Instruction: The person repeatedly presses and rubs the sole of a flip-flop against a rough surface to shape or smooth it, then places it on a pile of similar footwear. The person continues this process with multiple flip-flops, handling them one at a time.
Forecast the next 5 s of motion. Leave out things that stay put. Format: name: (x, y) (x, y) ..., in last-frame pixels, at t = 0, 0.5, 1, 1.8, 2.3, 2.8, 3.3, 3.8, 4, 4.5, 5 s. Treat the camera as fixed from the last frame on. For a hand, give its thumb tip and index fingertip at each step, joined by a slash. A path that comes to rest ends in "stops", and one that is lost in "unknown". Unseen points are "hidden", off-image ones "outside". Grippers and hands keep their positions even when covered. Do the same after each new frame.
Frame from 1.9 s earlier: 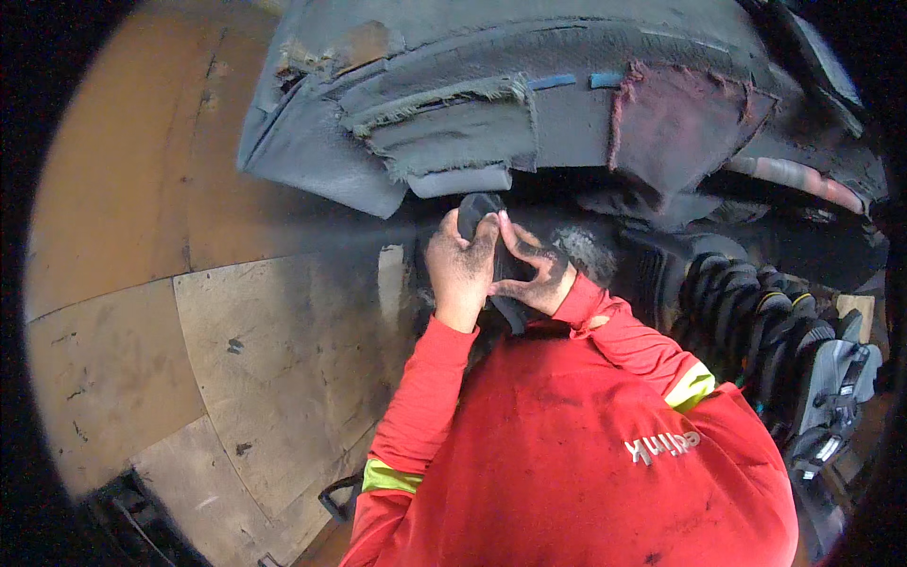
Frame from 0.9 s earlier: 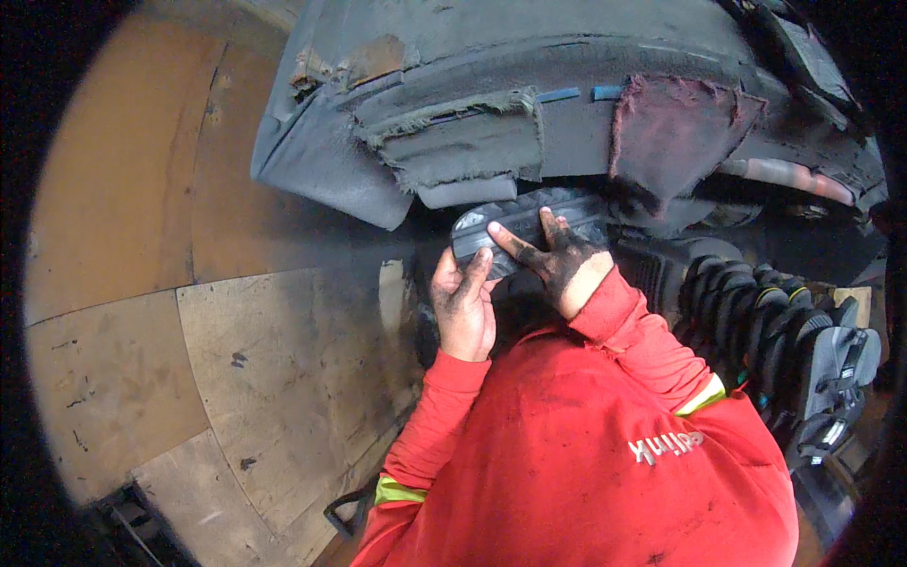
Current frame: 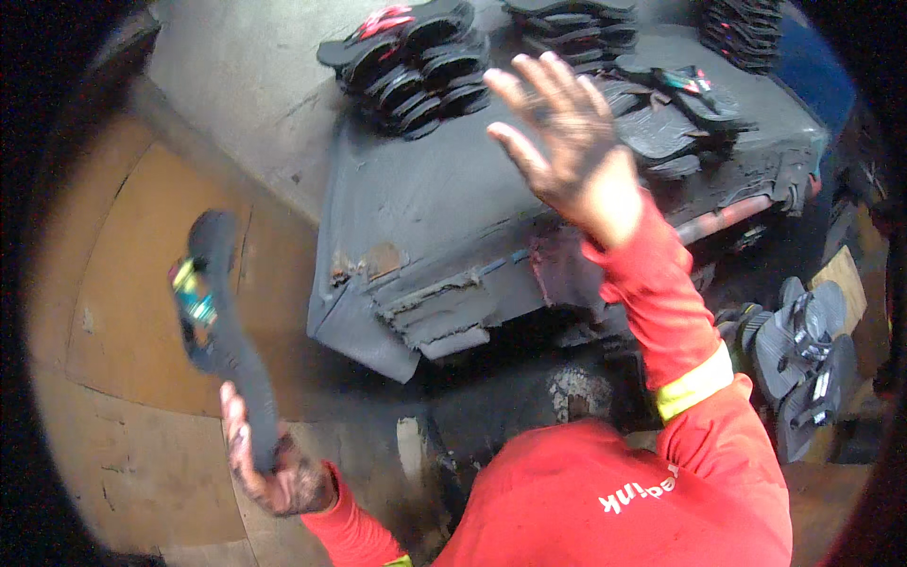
black flip-flop with multicolored strap: (220, 337) (445, 182) (461, 222) stops
black flip-flop with teal and pink strap: (694, 96) (694, 96) (694, 96) (321, 331) (464, 433) (500, 379) (482, 364) (477, 366) (482, 368) (480, 362) (505, 365)
left hand: (277, 433)/(242, 424) (488, 265)/(470, 216) (769, 143)/(706, 103) (194, 332)/(205, 315) (453, 421)/(442, 417) (475, 377)/(467, 376) (475, 363)/(467, 364) (468, 370)/(451, 363) (474, 361)/(465, 364) (472, 369)/(457, 361) (485, 354)/(474, 357)
right hand: (504, 148)/(503, 88) (507, 174)/(516, 147) (495, 180)/(507, 143) (511, 165)/(528, 142) (476, 458)/(466, 407) (488, 418)/(471, 383) (476, 408)/(467, 370) (474, 410)/(461, 375) (479, 412)/(465, 372) (482, 410)/(467, 371) (490, 407)/(480, 365)

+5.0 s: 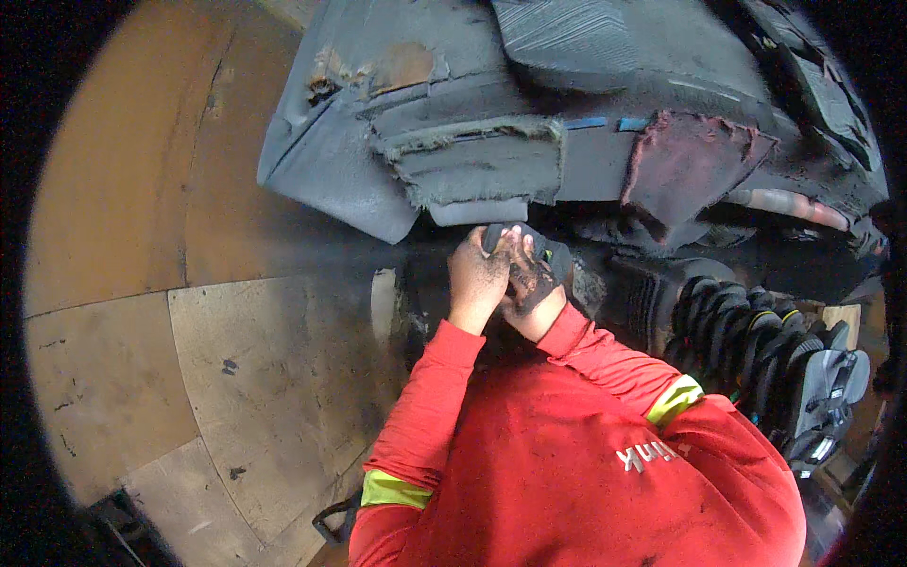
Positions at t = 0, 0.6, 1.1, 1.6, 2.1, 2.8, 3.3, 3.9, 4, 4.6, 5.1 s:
black flip-flop with teal and pink strap: (524, 249) (492, 259) (465, 287) (520, 253) (494, 259) (473, 278) (462, 342) (480, 265) (477, 267) (468, 327) (494, 261)
left hand: (509, 234)/(490, 231) (499, 279)/(467, 255) (487, 311)/(434, 277) (518, 247)/(494, 226) (512, 268)/(473, 236) (467, 316)/(437, 268) (476, 406)/(422, 356) (480, 283)/(454, 247) (478, 290)/(450, 252) (494, 395)/(436, 339) (508, 249)/(473, 230)
right hand: (494, 297)/(496, 243) (493, 302)/(482, 270) (487, 241)/(472, 218) (535, 237)/(523, 236) (521, 229)/(508, 227) (499, 238)/(486, 226) (492, 295)/(485, 240) (515, 228)/(505, 225) (513, 230)/(501, 226) (493, 280)/(486, 234) (519, 247)/(500, 256)

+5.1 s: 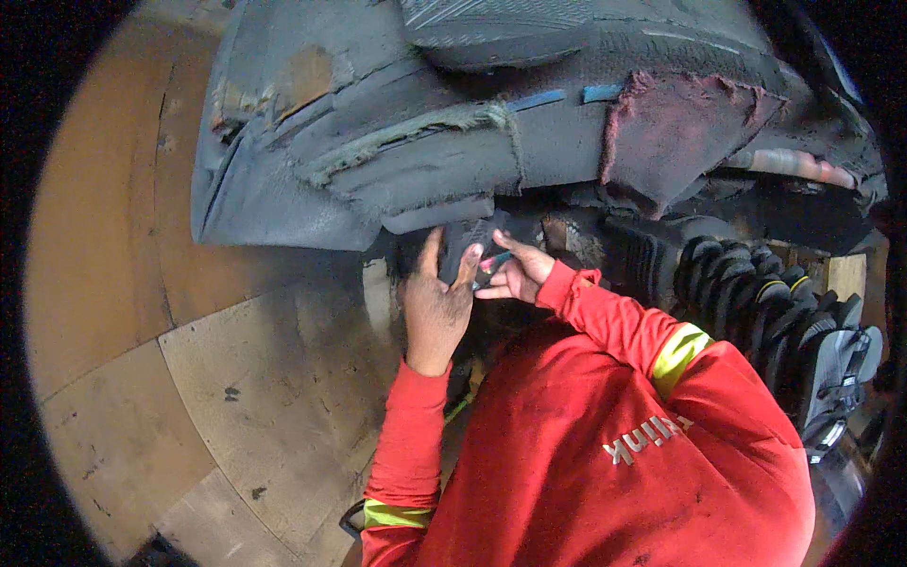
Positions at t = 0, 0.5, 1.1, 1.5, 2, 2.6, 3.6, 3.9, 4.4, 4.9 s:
black flip-flop with teal and pink strap: (472, 252) (469, 254) (437, 302) (452, 312) (470, 314) (476, 300) (495, 278) (493, 274) (480, 264) (472, 277)
left hand: (480, 244)/(442, 226) (436, 256)/(433, 240) (439, 344)/(391, 301) (451, 386)/(410, 346) (462, 355)/(430, 305) (489, 233)/(489, 219) (482, 217)/(465, 226) (483, 218)/(475, 221) (468, 255)/(467, 233) (468, 240)/(450, 251)
right hand: (499, 231)/(481, 242) (503, 215)/(508, 232) (473, 245)/(468, 225) (478, 264)/(472, 226) (480, 336)/(475, 230) (480, 264)/(465, 233) (488, 293)/(461, 246) (494, 303)/(466, 253) (501, 293)/(472, 247) (483, 328)/(461, 261)

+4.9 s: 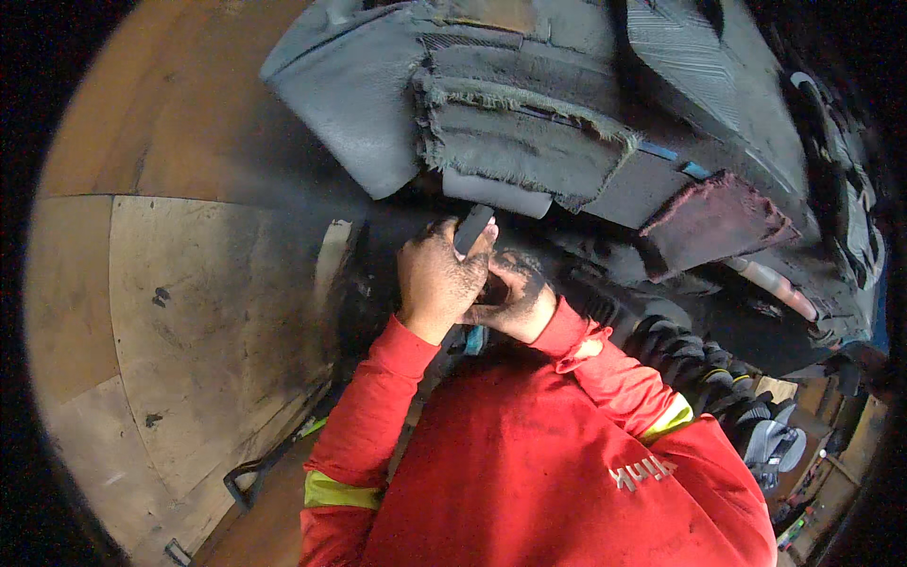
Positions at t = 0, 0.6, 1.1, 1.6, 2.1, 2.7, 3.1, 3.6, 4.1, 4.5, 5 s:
black flip-flop with teal and pink strap: (473, 269) (502, 267) (490, 267) (472, 303) (480, 273) (470, 302) (505, 276) (466, 293) (511, 263) (487, 250) (470, 275)
left hand: (488, 234)/(461, 236) (516, 227)/(500, 223) (507, 244)/(496, 223) (505, 226)/(500, 222) (493, 271)/(484, 214) (505, 228)/(505, 222) (505, 269)/(502, 215) (485, 252)/(477, 210) (506, 245)/(504, 211) (493, 253)/(471, 219) (493, 219)/(478, 219)
right hand: (463, 322)/(467, 251) (503, 297)/(506, 238) (484, 301)/(491, 254) (480, 284)/(480, 237) (484, 301)/(499, 220) (488, 267)/(483, 237) (513, 296)/(521, 216) (463, 315)/(495, 219) (510, 280)/(515, 209) (491, 281)/(487, 236) (465, 309)/(475, 234)

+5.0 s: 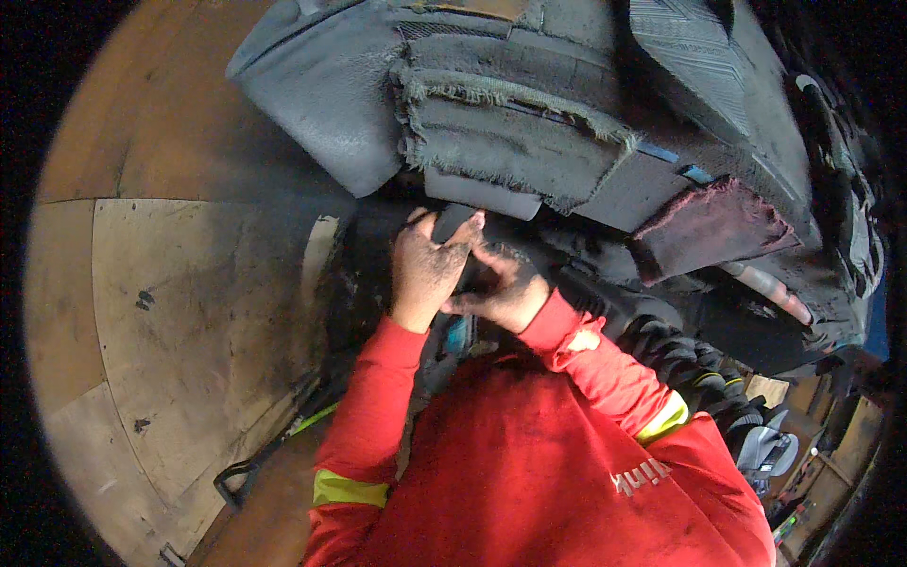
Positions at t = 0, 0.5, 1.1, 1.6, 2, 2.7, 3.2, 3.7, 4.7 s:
black flip-flop with teal and pink strap: (456, 276) (479, 247) (469, 263) (490, 251) (480, 247) (487, 245) (463, 243) (476, 253) (445, 263)
left hand: (480, 219)/(465, 219) (480, 255)/(463, 221) (488, 228)/(460, 226) (503, 233)/(483, 219) (487, 241)/(463, 221) (492, 231)/(474, 219) (476, 242)/(454, 221) (486, 223)/(464, 221) (442, 288)/(409, 254)
right hand: (450, 312)/(461, 233) (482, 280)/(484, 232) (466, 302)/(470, 255) (496, 289)/(497, 247) (482, 288)/(475, 244) (494, 289)/(491, 232) (468, 281)/(468, 237) (473, 292)/(472, 232) (492, 232)/(471, 229)

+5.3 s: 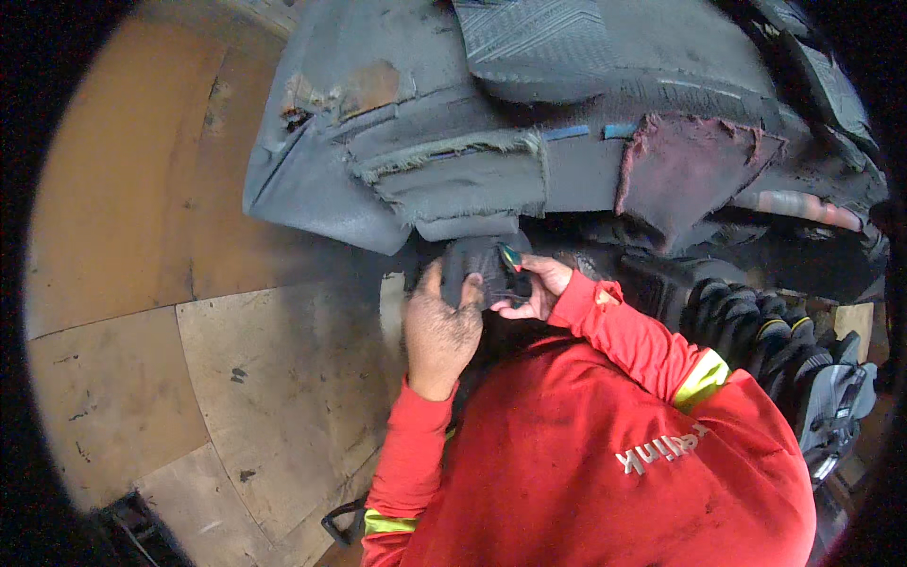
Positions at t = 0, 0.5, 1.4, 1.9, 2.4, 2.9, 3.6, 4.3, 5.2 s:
black flip-flop with teal and pink strap: (483, 272) (490, 271) (477, 275) (462, 331) (497, 269) (496, 263) (471, 273) (483, 331) (491, 311)
left hand: (478, 270)/(457, 256) (481, 268)/(463, 249) (455, 290)/(440, 264) (447, 379)/(411, 344) (509, 261)/(479, 255) (459, 266)/(456, 253) (463, 304)/(434, 273) (476, 422)/(448, 374) (507, 284)/(500, 231)
right hand: (515, 258)/(499, 262) (521, 255)/(503, 260) (505, 253)/(490, 256) (495, 300)/(498, 256) (520, 265)/(504, 266) (524, 244)/(522, 247) (500, 249)/(499, 241) (493, 357)/(499, 253) (504, 262)/(491, 242)

